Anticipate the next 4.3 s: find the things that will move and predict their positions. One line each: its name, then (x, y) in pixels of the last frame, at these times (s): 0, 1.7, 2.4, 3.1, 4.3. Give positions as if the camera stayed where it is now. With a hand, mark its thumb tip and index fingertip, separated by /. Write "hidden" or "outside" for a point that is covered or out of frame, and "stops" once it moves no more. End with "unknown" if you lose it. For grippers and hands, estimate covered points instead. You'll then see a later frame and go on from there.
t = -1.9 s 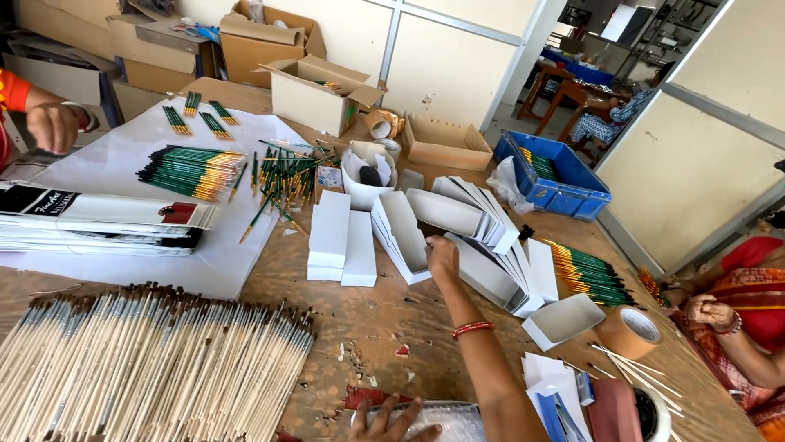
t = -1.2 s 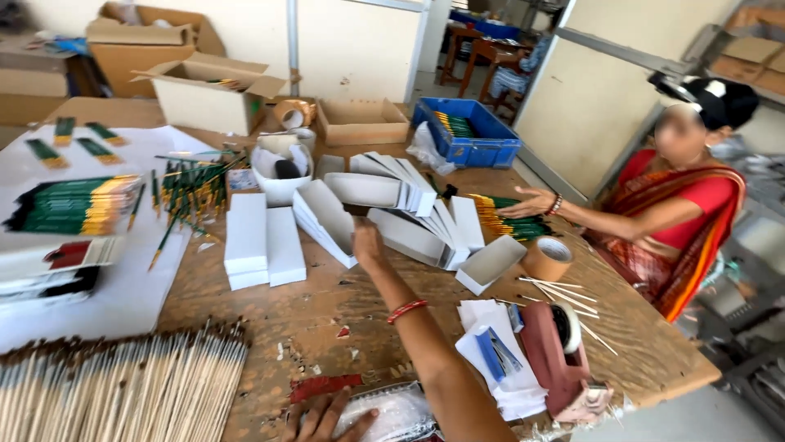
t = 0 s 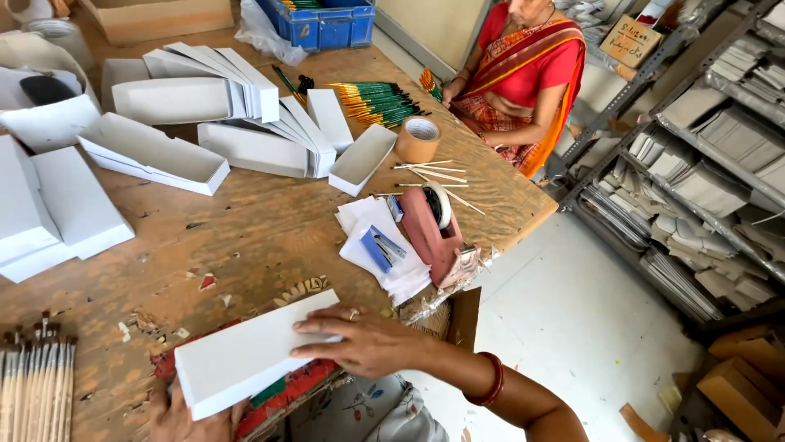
white cardboard box lid: (255, 352) (266, 331) (295, 365) (361, 291) (359, 295)
left hand: (244, 393)/(236, 353) (237, 410)/(177, 379) (337, 381)/(325, 338) (384, 302)/(364, 281) (352, 325)/(349, 300)
right hand: (331, 359)/(296, 355) (187, 437)/(159, 413) (365, 387)/(337, 318) (451, 248)/(450, 247) (367, 313)/(378, 272)

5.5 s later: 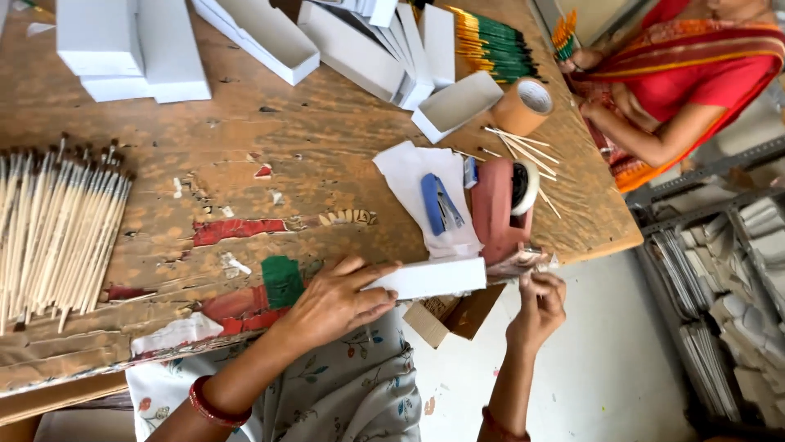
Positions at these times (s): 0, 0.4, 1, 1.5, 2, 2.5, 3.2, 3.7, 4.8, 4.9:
white cardboard box lid: (420, 279) (429, 279) (409, 241) (407, 259) (422, 269) (443, 299) (357, 259) (300, 290) (294, 306) (298, 305)
small piece of brown tape: hidden hidden hidden (444, 256) (457, 278) (489, 318) (372, 257) (282, 282) (263, 327) (262, 332)
left hand: (388, 312)/(384, 301) (381, 315)/(402, 306) (373, 281)/(358, 244) (430, 274)/(420, 250) (443, 305)/(433, 278) (452, 374)/(435, 354) (306, 249)/(303, 246) (269, 326)/(251, 283) (257, 342)/(254, 326) (251, 349)/(252, 331)
right hand: (517, 283)/(520, 293) (423, 302)/(413, 313) (487, 277)/(496, 274) (525, 255)/(526, 252) (501, 305)/(507, 307) (489, 357)/(499, 334) (357, 285)/(433, 219) (319, 294)/(378, 247) (316, 310)/(372, 279) (324, 306)/(381, 270)

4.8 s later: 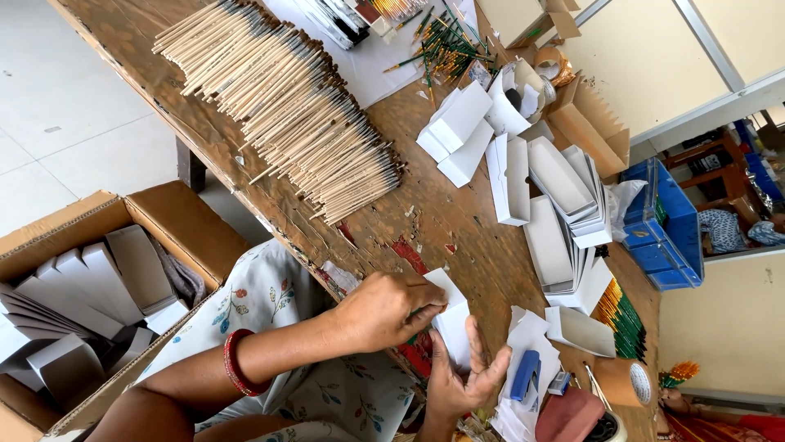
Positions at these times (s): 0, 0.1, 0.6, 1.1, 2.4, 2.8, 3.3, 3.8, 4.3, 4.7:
white cardboard box lid: (453, 316) (455, 317) (462, 333) (461, 333) (467, 336) (457, 326) (473, 335) (459, 341) (515, 368) (515, 382)
left hand: (434, 311)/(436, 302) (433, 311)/(441, 303) (442, 337)/(455, 315) (441, 338)/(451, 317) (441, 331)/(449, 318) (357, 386)/(352, 384) (354, 352)/(362, 352) unknown
right hand: (435, 333)/(510, 345) (438, 336)/(513, 347) (445, 346)/(524, 357) (444, 347)/(520, 356) (450, 351)/(530, 359) (453, 354)/(530, 359) (464, 348)/(500, 338) (460, 368)/(543, 384) (507, 407)/(575, 417) outside

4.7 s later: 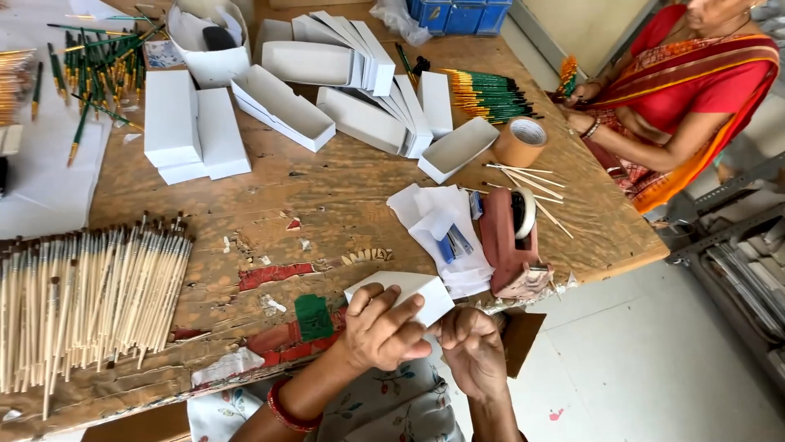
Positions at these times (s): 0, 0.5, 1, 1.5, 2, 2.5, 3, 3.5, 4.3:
white cardboard box lid: (405, 298) (402, 287) (336, 302) (377, 302) (376, 300) (387, 302) (402, 299) (336, 282) (240, 119)
left hand: (433, 347)/(420, 316) (416, 358)/(403, 316) (305, 334)/(284, 294) (351, 334)/(340, 327) (349, 331)/(342, 324) (344, 350)/(353, 337) (352, 345)/(347, 298) (268, 318)/(261, 287) (299, 303)/(297, 290)
right hand: (479, 341)/(465, 340) (426, 304)/(425, 311) (362, 321)/(355, 271) (517, 273)/(531, 270) (525, 277)/(524, 275) (439, 333)/(439, 332) (401, 311)/(394, 320) (379, 286)/(375, 274) (344, 79)/(341, 77)

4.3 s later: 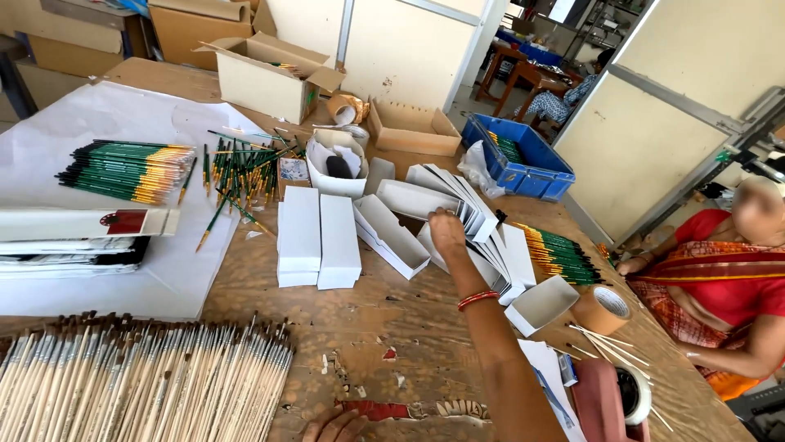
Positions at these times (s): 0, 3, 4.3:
white cardboard box tray: (415, 200) outside outside
left hand: (357, 430)/(359, 415) outside outside/(363, 433)
right hand: (435, 218)/(432, 215) outside (405, 436)/(407, 391)

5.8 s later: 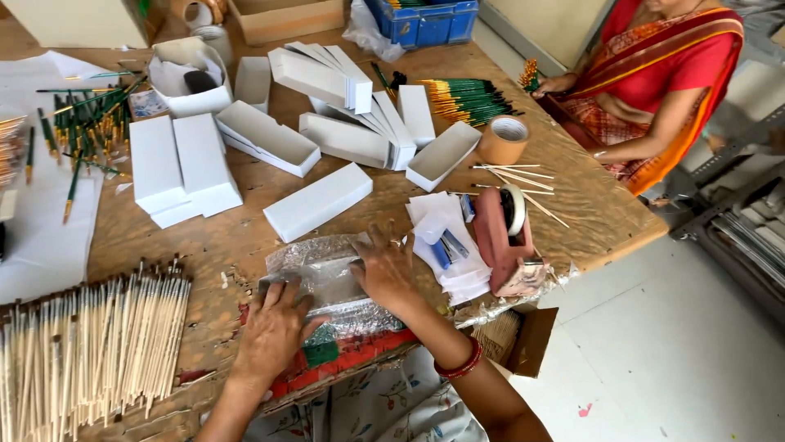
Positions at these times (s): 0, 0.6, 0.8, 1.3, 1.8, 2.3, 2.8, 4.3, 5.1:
white cardboard box tray: (329, 285) (328, 294) (329, 295) (332, 296) (307, 303) (311, 301) (313, 300) (281, 267) (296, 247)
clear bubble wrap sheet: (331, 290) (330, 298) (329, 308) (339, 306) (315, 321) (332, 323) (331, 304) (300, 271) (309, 256)
white tissue paper sheet: (438, 242) (438, 242) (421, 235) (423, 234) (303, 298) (309, 298) (314, 299) (274, 264) (287, 245)
bunch of wooden paintbrushes: hidden hidden hidden hidden hidden hidden (166, 316) (177, 289) (245, 260)
left hand: (327, 322)/(306, 303) (322, 336)/(307, 299) (319, 338)/(309, 297) (312, 317)/(302, 297) (283, 308)/(274, 304) (330, 326)/(307, 309) (316, 327)/(320, 305) (171, 276)/(165, 280) (273, 280)/(273, 257)
right hand: (356, 266)/(351, 240) (425, 269)/(418, 256) (429, 248)/(416, 235) (432, 236)/(430, 231) (314, 322)/(299, 309) (341, 301)/(348, 291) (325, 279)/(308, 268) (282, 250)/(266, 247) (283, 240)/(276, 235)

